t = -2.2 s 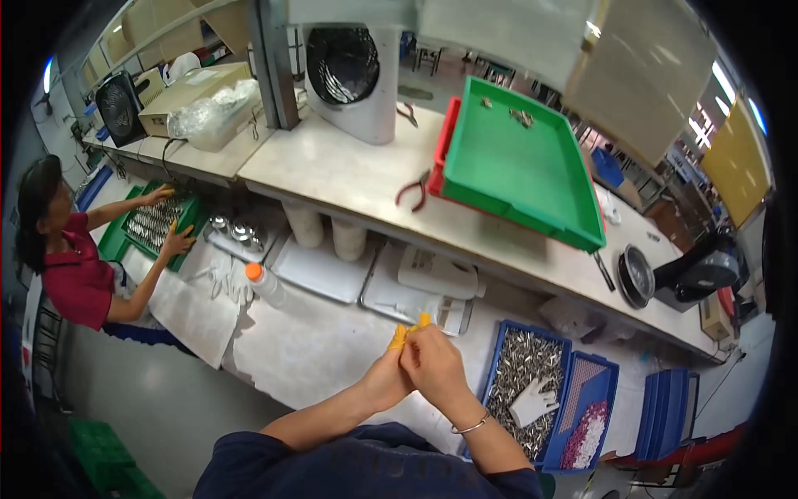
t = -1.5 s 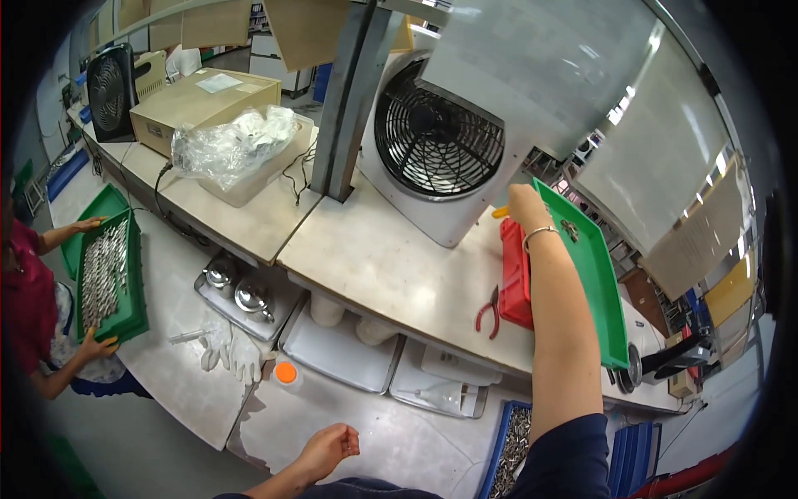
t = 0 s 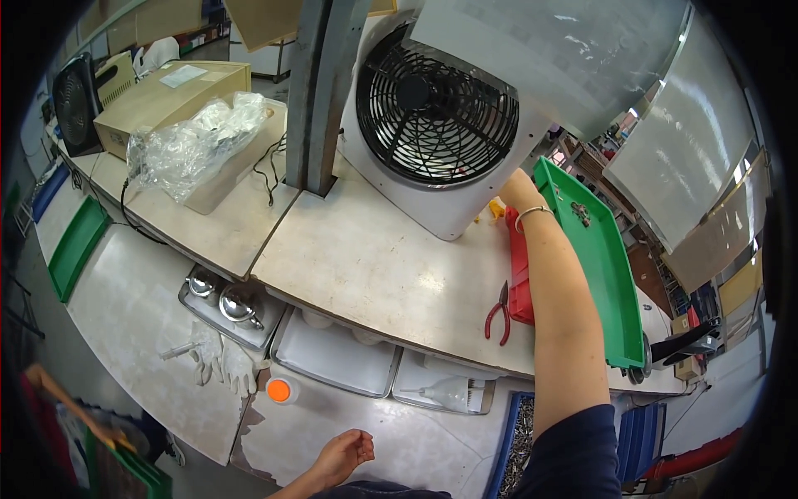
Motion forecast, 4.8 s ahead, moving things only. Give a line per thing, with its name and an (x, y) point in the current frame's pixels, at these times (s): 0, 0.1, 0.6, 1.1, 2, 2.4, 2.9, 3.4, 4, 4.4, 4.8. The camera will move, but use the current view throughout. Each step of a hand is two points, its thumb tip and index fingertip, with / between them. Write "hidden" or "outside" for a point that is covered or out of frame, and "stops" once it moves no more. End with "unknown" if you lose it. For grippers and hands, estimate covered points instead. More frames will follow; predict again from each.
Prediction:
yellow finger cots: (496, 208) (494, 208) (495, 209) (518, 225) hidden hidden hidden hidden hidden hidden hidden
white work glove: (541, 456) (541, 456) (541, 456) (541, 456) (543, 458) (544, 458) (543, 488) outside (590, 459) (591, 461) (600, 473)
left hand: (357, 433)/(369, 439) (355, 433)/(368, 439) (353, 435)/(365, 439) (369, 451)/(382, 459) outside (534, 488)/(542, 481) (542, 497)/(543, 484) (530, 498)/(535, 482) (592, 443)/(598, 437) (603, 450)/(616, 442) (623, 465)/(621, 458)
right hand: (496, 191)/(494, 182) (488, 198)/(488, 190) (495, 204)/(500, 201) (551, 293)/(555, 292) (526, 474)/(529, 475) (530, 473)/(532, 470) outside outside (581, 482)/(583, 480) (609, 465)/(612, 461) (621, 456)/(624, 451)

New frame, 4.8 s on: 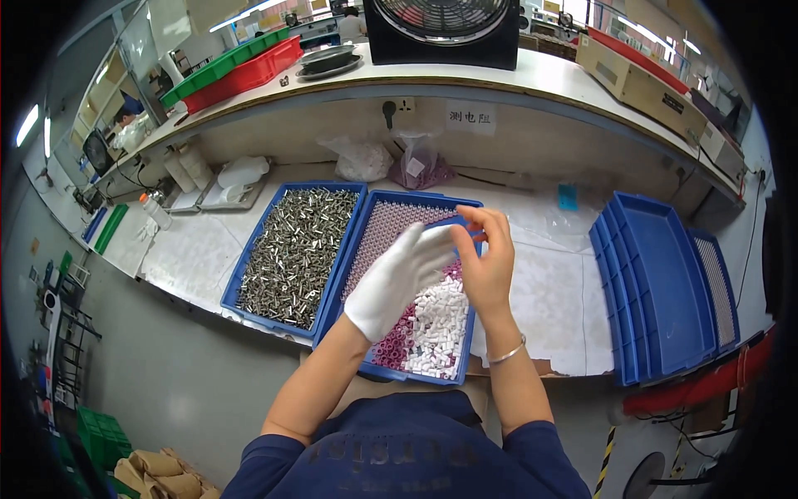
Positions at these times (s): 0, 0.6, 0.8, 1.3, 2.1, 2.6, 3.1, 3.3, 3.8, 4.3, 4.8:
white work glove: (397, 277) (430, 243) (423, 232) (352, 257) hidden hidden hidden hidden hidden hidden hidden
handful of metal pins: hidden hidden hidden hidden hidden hidden hidden hidden (286, 234) (283, 238) (267, 235)
left hand: (396, 218)/(457, 237) (467, 211)/(433, 190) (406, 178)/(437, 173) (308, 203)/(365, 174) (333, 248)/(319, 229) (329, 192)/(317, 194) (322, 220)/(313, 218) (313, 224)/(305, 225) (272, 212)/(284, 208) (273, 219)/(276, 212) (257, 220)/(261, 215)
right hand: (452, 231)/(458, 216) (408, 297)/(409, 289) (412, 294)/(418, 288) (363, 345)/(375, 354) (365, 348)/(372, 350) (472, 330)/(468, 326) (464, 322)/(460, 322) (460, 317)/(456, 317) (418, 239)/(427, 241) (429, 277)/(440, 282) (444, 301)/(450, 303)

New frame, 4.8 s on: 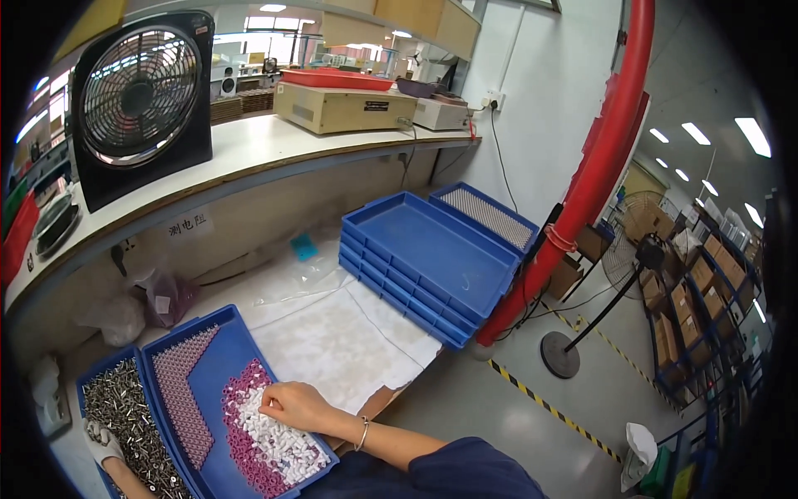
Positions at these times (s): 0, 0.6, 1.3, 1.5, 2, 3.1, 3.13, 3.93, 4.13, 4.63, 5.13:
handful of metal pins: (98, 434) (150, 440) (149, 466) (147, 466) (182, 443) (204, 399) (204, 398) (206, 399) (202, 399) (204, 411) (226, 418)
small pink and white ceramic piece: hidden hidden hidden hidden hidden (239, 373) (240, 373) (221, 368) (217, 366) (231, 398) (224, 392)
left hand: (82, 423)/(81, 415) (120, 426)/(127, 427) (130, 463)/(126, 452) (126, 460)/(123, 450) (163, 424)/(168, 417) (185, 382)/(196, 374) (186, 381)/(197, 374) (188, 381)/(199, 373) (184, 381)/(195, 372) (183, 401)/(193, 389) (203, 406)/(211, 392)
right hand: (265, 407)/(272, 405) (177, 451)/(169, 429) (157, 479)/(142, 449) (169, 478)/(153, 456) (290, 374)/(287, 363) (245, 372)/(242, 370) (245, 371)/(242, 369) (224, 369)/(221, 365) (221, 367)/(217, 362) (234, 400)/(229, 395) (230, 398)/(224, 390)

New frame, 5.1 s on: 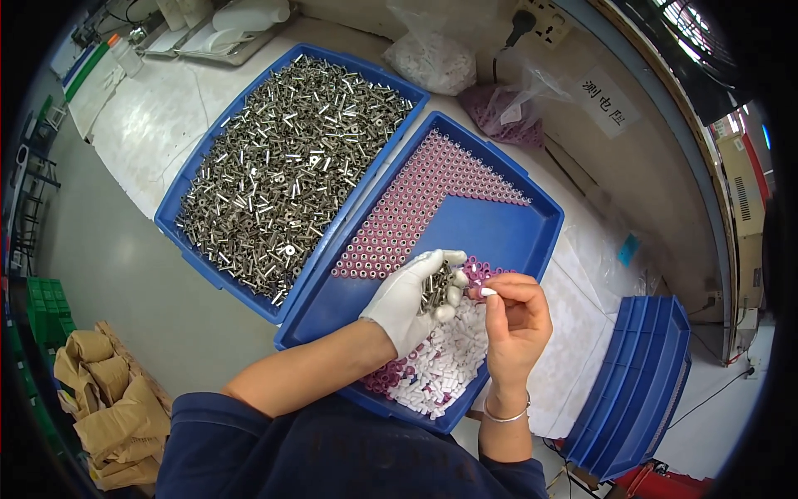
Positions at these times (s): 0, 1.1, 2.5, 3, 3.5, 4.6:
handful of metal pins: (435, 288) (439, 302) (444, 306) (444, 302) (420, 285) (424, 287)
small pink and white ceramic piece: (485, 292) (473, 285) (470, 291) (458, 296) (462, 210) hidden
left hand: (431, 249)/(457, 251) (460, 275)/(461, 283) (461, 277)/(475, 278) (457, 272)/(474, 275) (420, 244)/(450, 252) (427, 245)/(446, 250)
right hand: (480, 301)/(491, 293) (474, 297)/(478, 287) (473, 301)/(473, 288) (462, 304)/(464, 292) (471, 217)/(475, 214) (474, 312)/(478, 306)

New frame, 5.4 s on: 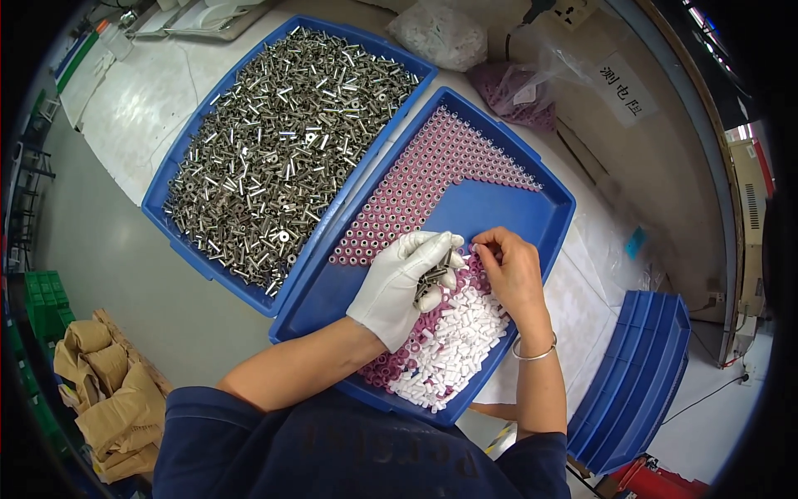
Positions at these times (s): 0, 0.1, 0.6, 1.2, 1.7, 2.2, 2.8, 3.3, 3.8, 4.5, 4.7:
small pink and white ceramic piece: (474, 247) (475, 247) (453, 270) (473, 190) hidden hidden hidden hidden hidden hidden hidden
small pink and white ceramic piece: hidden hidden hidden hidden hidden (467, 292) (477, 247) (454, 275) (479, 207) hidden hidden
left hand: (441, 240)/(452, 241) (443, 241)/(449, 245) (449, 246)/(435, 262) (418, 226)/(452, 238) (421, 227)/(450, 235) (429, 229)/(455, 242) (442, 237)/(458, 247) (447, 248)/(433, 265) (430, 232)/(450, 249) (429, 228)/(454, 238) (434, 236)/(457, 246)
right hand: (482, 253)/(483, 248) (482, 255)/(483, 249) (460, 280)/(462, 273) (481, 198)/(484, 197) (483, 208)/(490, 202) (477, 299)/(479, 292) (485, 252)/(484, 246) (462, 283)/(459, 277) (483, 221)/(484, 213) (502, 242)/(507, 238) (500, 296)/(500, 290)

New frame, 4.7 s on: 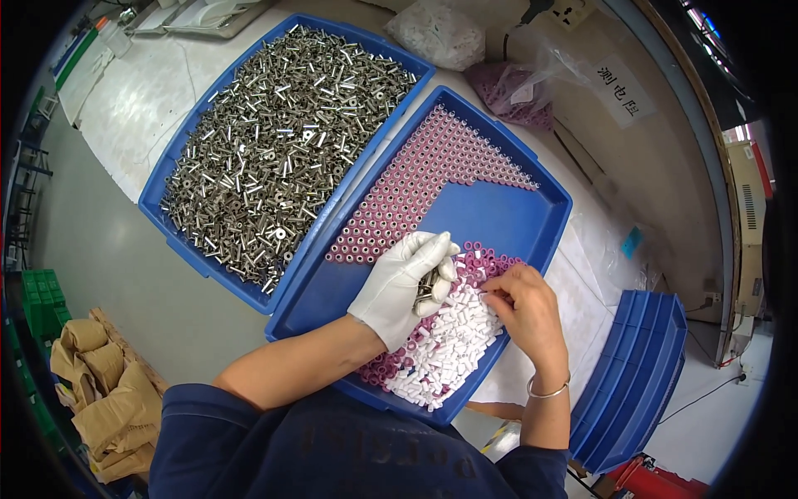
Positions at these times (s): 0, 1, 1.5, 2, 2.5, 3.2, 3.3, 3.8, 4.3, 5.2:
small pink and white ceramic piece: (483, 293) (473, 247) (464, 262) (480, 215) (479, 183) hidden hidden hidden hidden hidden
small pink and white ceramic piece: hidden hidden hidden hidden hidden (487, 290) (487, 284) (479, 246) (458, 271) (488, 183)
left hand: (430, 234)/(454, 244) (433, 241)/(458, 235) (448, 248)/(474, 248) (430, 235)/(462, 243) (414, 231)/(443, 238) (441, 237)/(461, 245) (443, 237)/(463, 245) (443, 246)/(445, 256) (447, 246)/(431, 264) (434, 235)/(462, 242)
right hand: (496, 294)/(496, 289) (474, 253)/(477, 246) (465, 266)/(469, 255) (483, 227)/(486, 220) (487, 190)/(490, 185) (496, 294)/(501, 290) (492, 291)/(498, 286) (486, 251)/(488, 248) (462, 281)/(468, 273) (493, 190)/(496, 188)

